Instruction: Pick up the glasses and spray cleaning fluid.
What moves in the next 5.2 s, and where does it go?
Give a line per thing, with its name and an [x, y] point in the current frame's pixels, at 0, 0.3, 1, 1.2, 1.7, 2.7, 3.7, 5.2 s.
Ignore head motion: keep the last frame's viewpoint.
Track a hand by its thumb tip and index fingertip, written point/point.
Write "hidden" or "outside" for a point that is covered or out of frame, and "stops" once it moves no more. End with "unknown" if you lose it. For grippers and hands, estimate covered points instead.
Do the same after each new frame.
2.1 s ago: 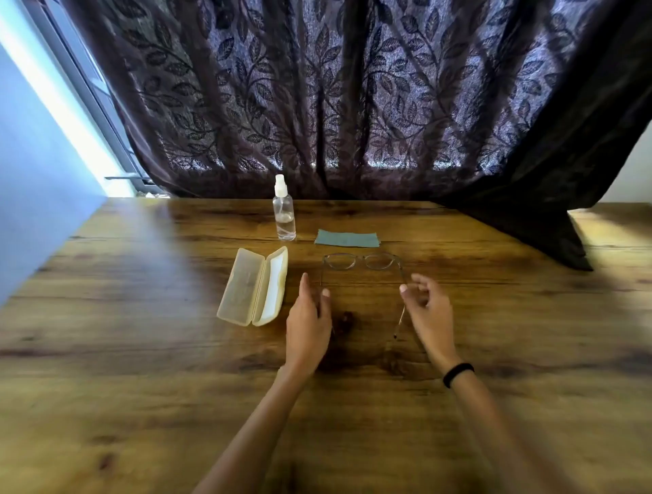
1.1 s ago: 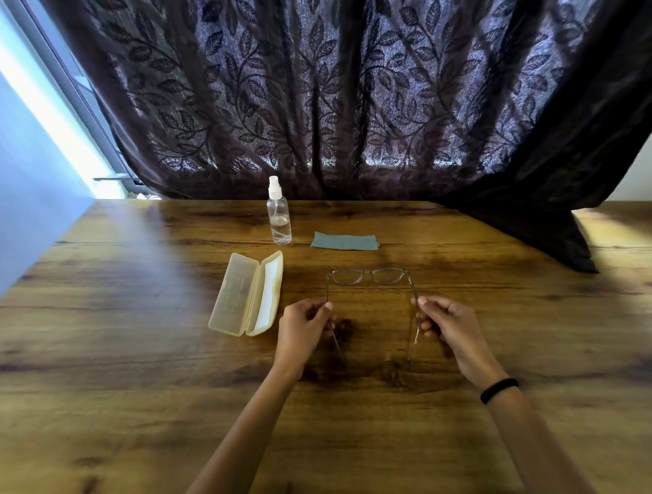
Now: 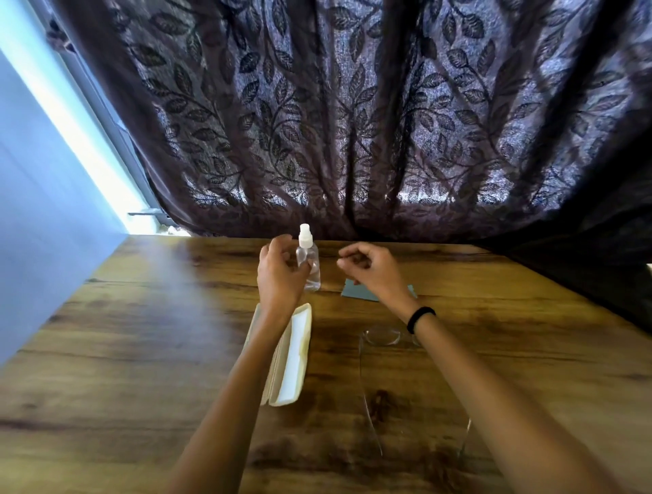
clear-framed glasses: [399, 334] [399, 334] [399, 334] [399, 334] [407, 336] [380, 284] [387, 218] [384, 229]
clear spray bottle with white nozzle: [309, 261] [307, 260] [407, 264] [461, 297] [487, 351] [462, 330] [435, 286] [501, 323]
left hand: [312, 261]/[294, 239] [316, 270]/[299, 258] [394, 282]/[391, 253] [354, 321]/[375, 295] [360, 358]/[374, 341] [346, 251]/[348, 242] [338, 229]/[338, 219] [336, 230]/[334, 216]
right hand: [338, 260]/[339, 255] [306, 259]/[312, 244] [394, 250]/[401, 219] [444, 268]/[464, 221] [457, 311]/[483, 260] [419, 305]/[442, 236] [399, 261]/[415, 208] [468, 299]/[485, 297]

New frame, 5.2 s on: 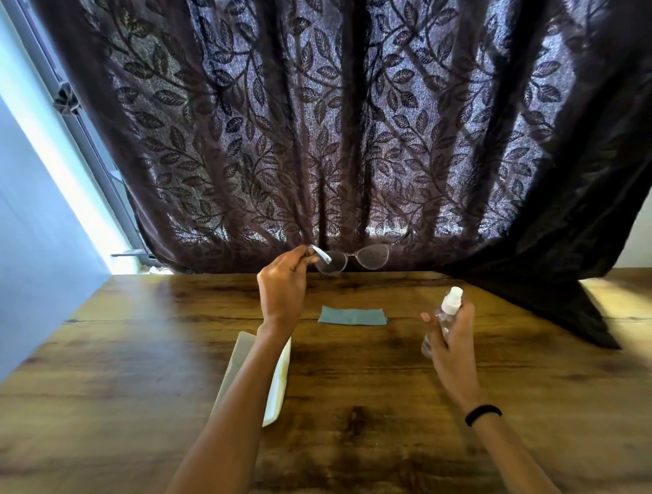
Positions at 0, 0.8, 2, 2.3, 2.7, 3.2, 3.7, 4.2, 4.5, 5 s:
clear-framed glasses: [351, 257] [354, 259] [357, 270] [361, 271] [371, 283] [361, 285] [361, 266] [357, 246] [368, 270] [360, 260]
clear spray bottle with white nozzle: [442, 324] [436, 347] [436, 347] [436, 347] [436, 347] [436, 347] [435, 329] [413, 314] [406, 308] [430, 302]
left hand: [309, 258]/[307, 246] [305, 253]/[307, 248] [312, 259]/[307, 243] [333, 262]/[332, 250] [371, 267]/[377, 256] [340, 256]/[347, 248] [319, 268]/[321, 262] [319, 263]/[326, 261] [321, 270]/[326, 261] [314, 266]/[314, 246]
right hand: [423, 311]/[438, 310] [419, 257]/[423, 236] [401, 258]/[402, 247] [386, 257]/[391, 254] [388, 268]/[384, 263] [407, 267]/[410, 251] [421, 311]/[436, 276] [396, 272]/[402, 256] [382, 264]/[385, 250] [413, 254]/[418, 246]

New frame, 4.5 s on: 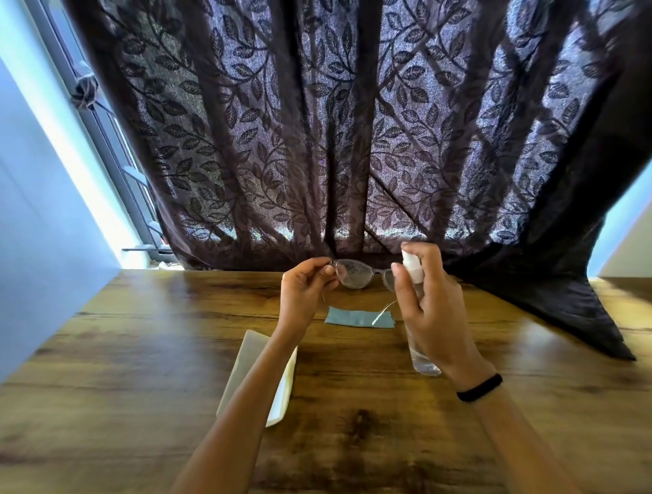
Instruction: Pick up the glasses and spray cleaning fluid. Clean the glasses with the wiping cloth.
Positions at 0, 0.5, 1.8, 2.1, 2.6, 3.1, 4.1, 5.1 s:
clear-framed glasses: [378, 272] [370, 262] [369, 256] [371, 254] [364, 260] [337, 250] [343, 245] [360, 214]
clear spray bottle with white nozzle: [419, 313] [444, 307] [472, 338] stops
teal wiping cloth: [360, 318] [360, 318] [360, 318] [360, 318] [360, 318] [360, 318] [367, 284] [342, 227]
left hand: [330, 270]/[335, 261] [323, 266]/[324, 247] [322, 265]/[318, 244] [320, 263]/[316, 243] [316, 271]/[320, 253] [288, 263]/[288, 250] [297, 261]/[295, 248] [307, 238]/[308, 227]
right hand: [393, 266]/[397, 253] [426, 257]/[432, 250] [456, 271]/[464, 250] [401, 269]/[404, 249] [398, 256]/[399, 247] [380, 306]/[384, 310] [367, 257]/[369, 269] [339, 242]/[339, 219]

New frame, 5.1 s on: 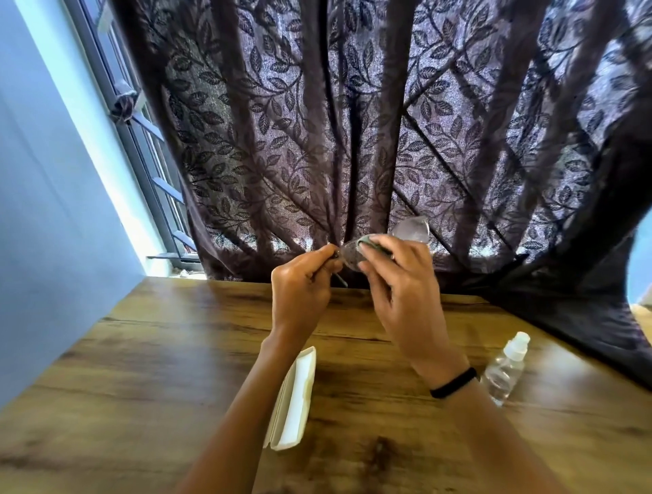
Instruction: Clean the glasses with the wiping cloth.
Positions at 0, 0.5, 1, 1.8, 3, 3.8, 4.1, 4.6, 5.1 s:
clear-framed glasses: [387, 233] [391, 239] [383, 237] [388, 255] [391, 248] [363, 239] [364, 239] [338, 267] [356, 286]
teal wiping cloth: [369, 247] [368, 246] [388, 247] [436, 244] [431, 260] [448, 275] [421, 295] [433, 288] [415, 296]
left hand: [331, 257]/[332, 245] [333, 261]/[336, 247] [332, 261]/[333, 246] [334, 261]/[332, 248] [333, 261]/[331, 242] [313, 257]/[298, 237] [316, 261]/[297, 239] [309, 291]/[310, 275] [351, 281]/[353, 286]
right hand: [365, 263]/[366, 239] [372, 266]/[364, 240] [396, 259]/[381, 236] [444, 252]/[439, 229] [410, 259]/[428, 234] [448, 262]/[460, 252] [416, 283]/[427, 260] [429, 267]/[430, 260] [408, 269]/[403, 260]

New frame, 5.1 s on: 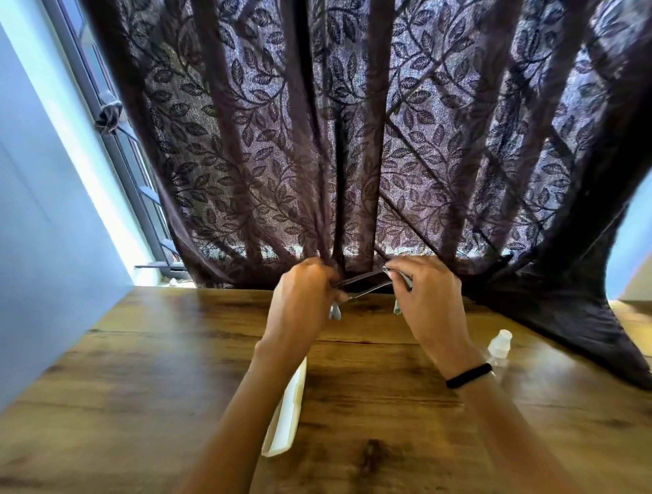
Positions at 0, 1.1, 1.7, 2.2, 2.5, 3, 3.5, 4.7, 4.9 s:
clear-framed glasses: [342, 289] [377, 264] [361, 262] [367, 263] [367, 260] [378, 254] [366, 264] [365, 259] [364, 259]
teal wiping cloth: [399, 297] [367, 297] [342, 278] [341, 266] [352, 283] [357, 272] [345, 280] [391, 259] [386, 263]
left hand: [337, 285]/[340, 290] [323, 289]/[331, 280] [303, 278]/[314, 271] [305, 272]/[318, 268] [306, 275]/[317, 267] [314, 269]/[321, 259] [309, 274]/[314, 263] [306, 265]/[313, 254] [308, 263]/[316, 249]
right hand: [392, 272]/[388, 263] [359, 282]/[356, 268] [351, 299]/[334, 276] [341, 301]/[324, 273] [358, 300]/[354, 267] [342, 298]/[346, 265] [348, 298]/[334, 280] [375, 270]/[377, 244] [379, 270]/[371, 250]

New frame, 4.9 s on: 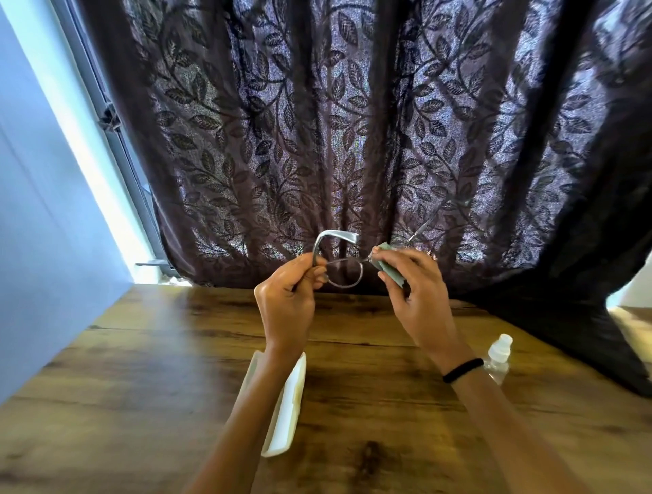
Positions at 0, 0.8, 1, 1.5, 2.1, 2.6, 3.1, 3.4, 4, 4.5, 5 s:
clear-framed glasses: [367, 261] [369, 255] [368, 259] [364, 262] [366, 264] [363, 274] [352, 273] [358, 276] [364, 294] [362, 323] [363, 324]
teal wiping cloth: [388, 265] [389, 256] [384, 265] [398, 272] [391, 263] [389, 285] [412, 274] [420, 260] [400, 273] [416, 262] [427, 257]
left hand: [310, 264]/[318, 250] [315, 263]/[325, 245] [313, 265]/[325, 252] [312, 267]/[321, 256] [314, 270]/[322, 256] [315, 272]/[321, 255] [307, 269]/[309, 255] [311, 270]/[311, 252] [318, 276]/[321, 266] [326, 287]/[333, 283] [325, 278]/[334, 285]
right hand: [381, 272]/[374, 252] [372, 272]/[376, 238] [383, 271]/[375, 238] [388, 274]/[394, 251] [379, 271]/[385, 244] [380, 282]/[374, 271] [394, 267]/[400, 256] [436, 243]/[417, 242] [396, 273]/[396, 258] [414, 260]/[418, 244] [423, 255]/[424, 241]

